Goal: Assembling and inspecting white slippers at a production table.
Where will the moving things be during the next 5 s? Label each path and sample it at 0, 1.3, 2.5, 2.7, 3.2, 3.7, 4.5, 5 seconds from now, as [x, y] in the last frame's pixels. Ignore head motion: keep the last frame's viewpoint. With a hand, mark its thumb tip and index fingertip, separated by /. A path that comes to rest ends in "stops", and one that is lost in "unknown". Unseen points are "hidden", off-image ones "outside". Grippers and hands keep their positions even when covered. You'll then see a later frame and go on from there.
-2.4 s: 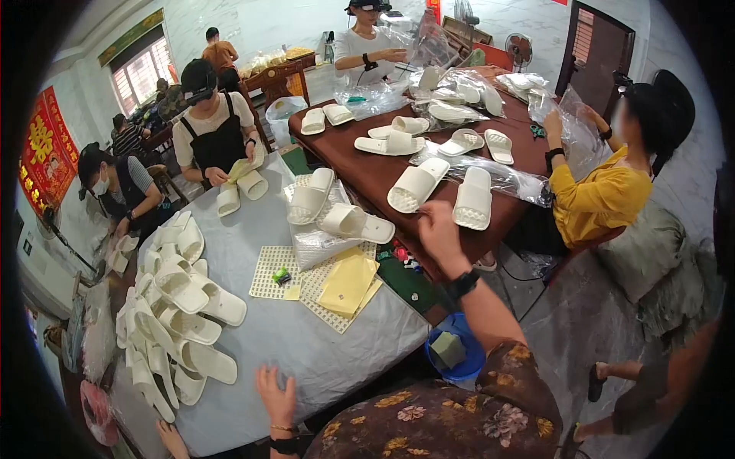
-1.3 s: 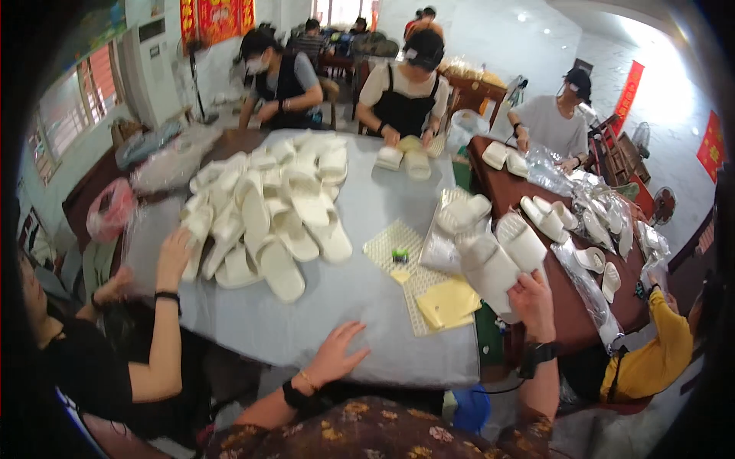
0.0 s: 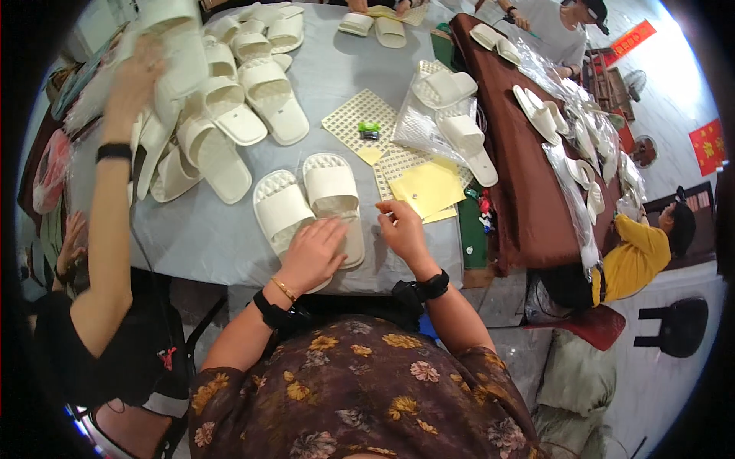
pair of white slippers: [309, 216] [310, 217] [313, 214] [315, 210] [311, 233] [314, 233] [216, 67] [234, 54]
pair of white slippers: [587, 187] [587, 187] [587, 187] [587, 187] [587, 187] [587, 187] [587, 187] [572, 192]
left hand: [341, 256]/[346, 226] [347, 255]/[340, 214] [343, 245]/[326, 216] [348, 233]/[322, 200] [334, 249]/[311, 223] [338, 259]/[326, 248] [236, 94]/[213, 90] [323, 240]/[313, 217]
right hand: [381, 217]/[379, 206] [347, 230]/[349, 226] [364, 226]/[364, 221] [365, 225]/[365, 219] [368, 224]/[367, 218] [367, 225]/[367, 217] [371, 221]/[370, 217] [393, 214]/[391, 210]

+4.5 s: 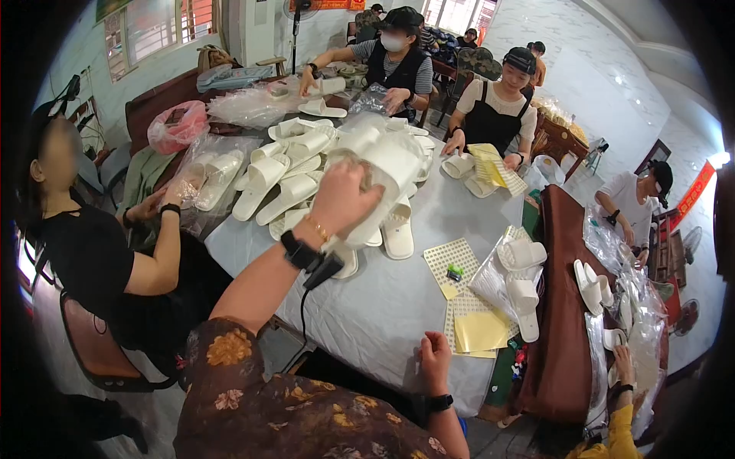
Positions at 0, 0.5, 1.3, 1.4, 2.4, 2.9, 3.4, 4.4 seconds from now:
pair of white slippers: [614, 347] [599, 354] [576, 364] [582, 369] [406, 318] [411, 319] [414, 311] [421, 314]
left hand: [384, 205]/[367, 191] [384, 337]/[386, 317] [369, 340]/[370, 323] [375, 343]/[376, 325] [366, 327]/[356, 297] [385, 331]/[392, 305] [407, 355]/[415, 339] [408, 354]/[416, 334]
right hand: [425, 340]/[425, 337] [446, 340]/[445, 337] [572, 374]/[575, 371] [574, 372]/[579, 366] [409, 344]/[416, 328] [422, 349]/[430, 335] [423, 336]/[424, 336] [478, 338]/[479, 337]

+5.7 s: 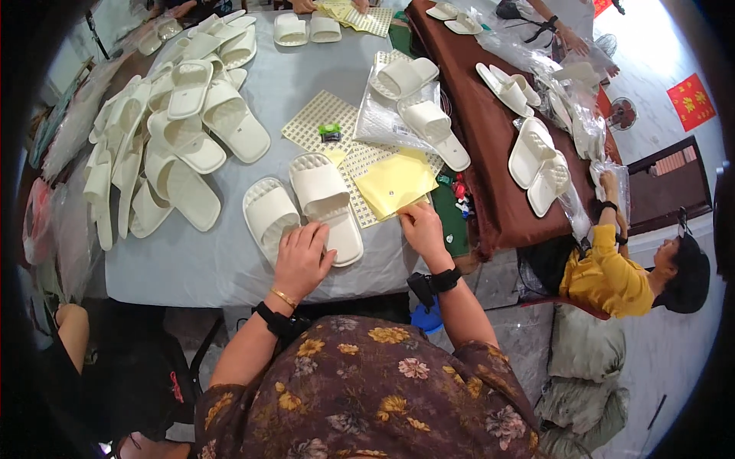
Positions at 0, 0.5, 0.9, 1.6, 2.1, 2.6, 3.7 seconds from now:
right hand: [403, 215]/[402, 211] [400, 219]/[399, 216] [399, 220]/[398, 217] [384, 216]/[384, 213] [390, 217]/[391, 213] [390, 215]/[390, 212] [370, 212]/[374, 209]

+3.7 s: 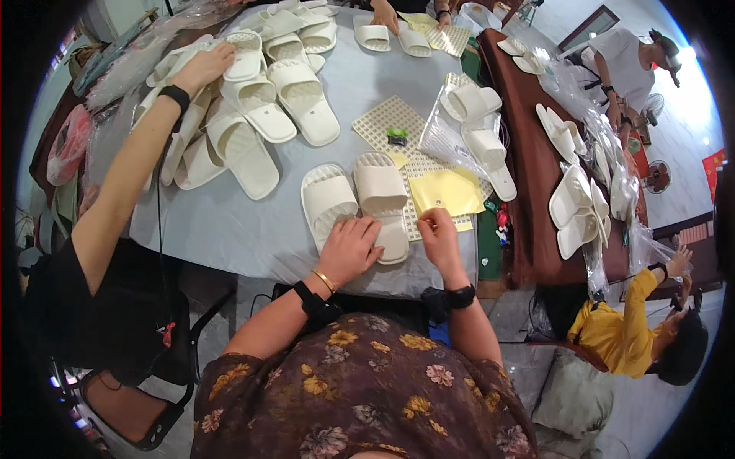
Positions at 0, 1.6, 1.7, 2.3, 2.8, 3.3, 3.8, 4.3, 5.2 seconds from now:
pair of white slippers: [355, 210] [371, 203] [369, 202] [225, 58] [184, 79] stops
pair of white slippers: [577, 211] [577, 211] [577, 211] [577, 211] [577, 211] [577, 211] [568, 200] [571, 200] [356, 223]
left hand: [381, 249]/[379, 224] [395, 219]/[377, 196] [394, 219]/[374, 198] [247, 90]/[225, 79] [309, 227]/[299, 212] [295, 224]/[288, 207] [308, 228]/[298, 212] [318, 229]/[309, 210] [314, 237]/[302, 216]
right hand: [421, 222]/[425, 221] [423, 226]/[423, 224] [422, 225]/[422, 223] [415, 222]/[416, 222] [409, 221]/[411, 221] [531, 213]/[528, 210] [563, 205]/[573, 202] [554, 182]/[561, 180] [389, 228]/[378, 203]

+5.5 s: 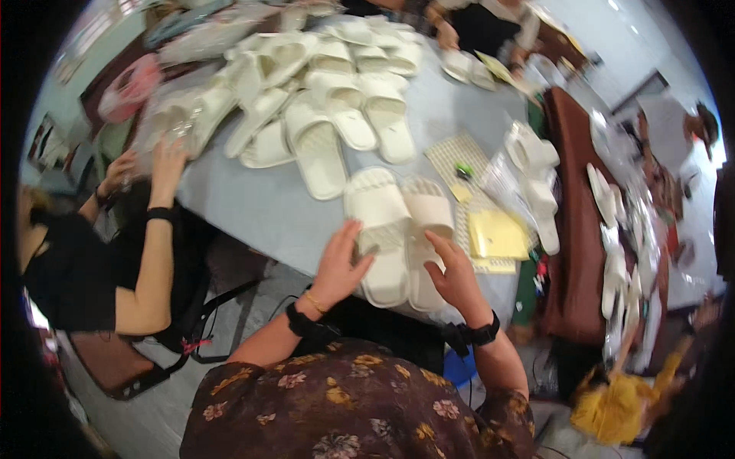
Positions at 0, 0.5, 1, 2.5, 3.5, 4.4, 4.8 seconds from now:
pair of white slippers: [399, 239] [418, 237] [421, 234] [416, 234] stops
left hand: [372, 257]/[361, 222] [413, 284]/[424, 261] [416, 285]/[422, 265] [415, 285]/[431, 269] [419, 287]/[427, 264] [409, 278]/[414, 261] [428, 263]/[426, 234]
right hand: [431, 266]/[431, 235] [445, 280]/[444, 267] [428, 268]/[429, 266] [500, 247]/[502, 242] [439, 272]/[441, 270] [450, 260]/[456, 255] [454, 271]/[457, 266]

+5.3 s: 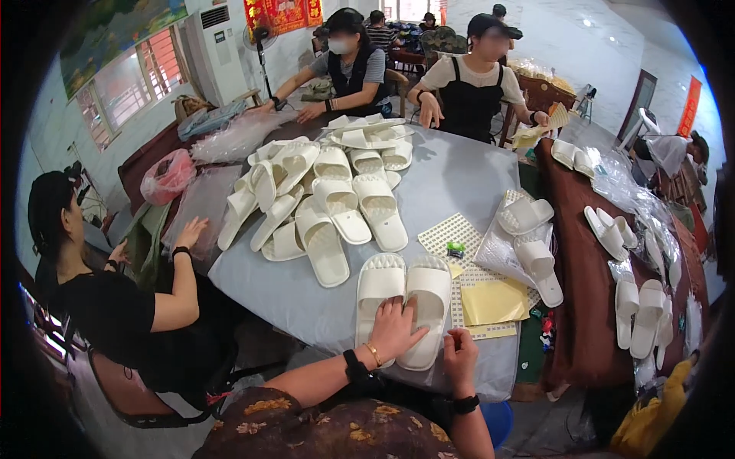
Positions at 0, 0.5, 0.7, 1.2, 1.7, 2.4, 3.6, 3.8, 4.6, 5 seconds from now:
pair of white slippers: [402, 308] [375, 267] [307, 171] [219, 240] stops
pair of white slippers: [639, 316] [639, 316] [639, 316] [639, 316] [633, 306] [659, 305] [389, 309] [395, 318] [397, 309] [402, 312]
left hand: [425, 330]/[411, 302] [382, 285]/[362, 259] [332, 187]/[311, 168] [372, 328]/[370, 305] [377, 343]/[373, 323] unknown
right hand: [448, 337]/[450, 334] [446, 337]/[449, 334] [445, 338]/[448, 336] [553, 321]/[556, 317] [625, 316]/[630, 306] [671, 301]/[677, 285] [428, 338]/[438, 318] [426, 342]/[439, 322] [431, 341]/[437, 324] [478, 299]/[478, 292]

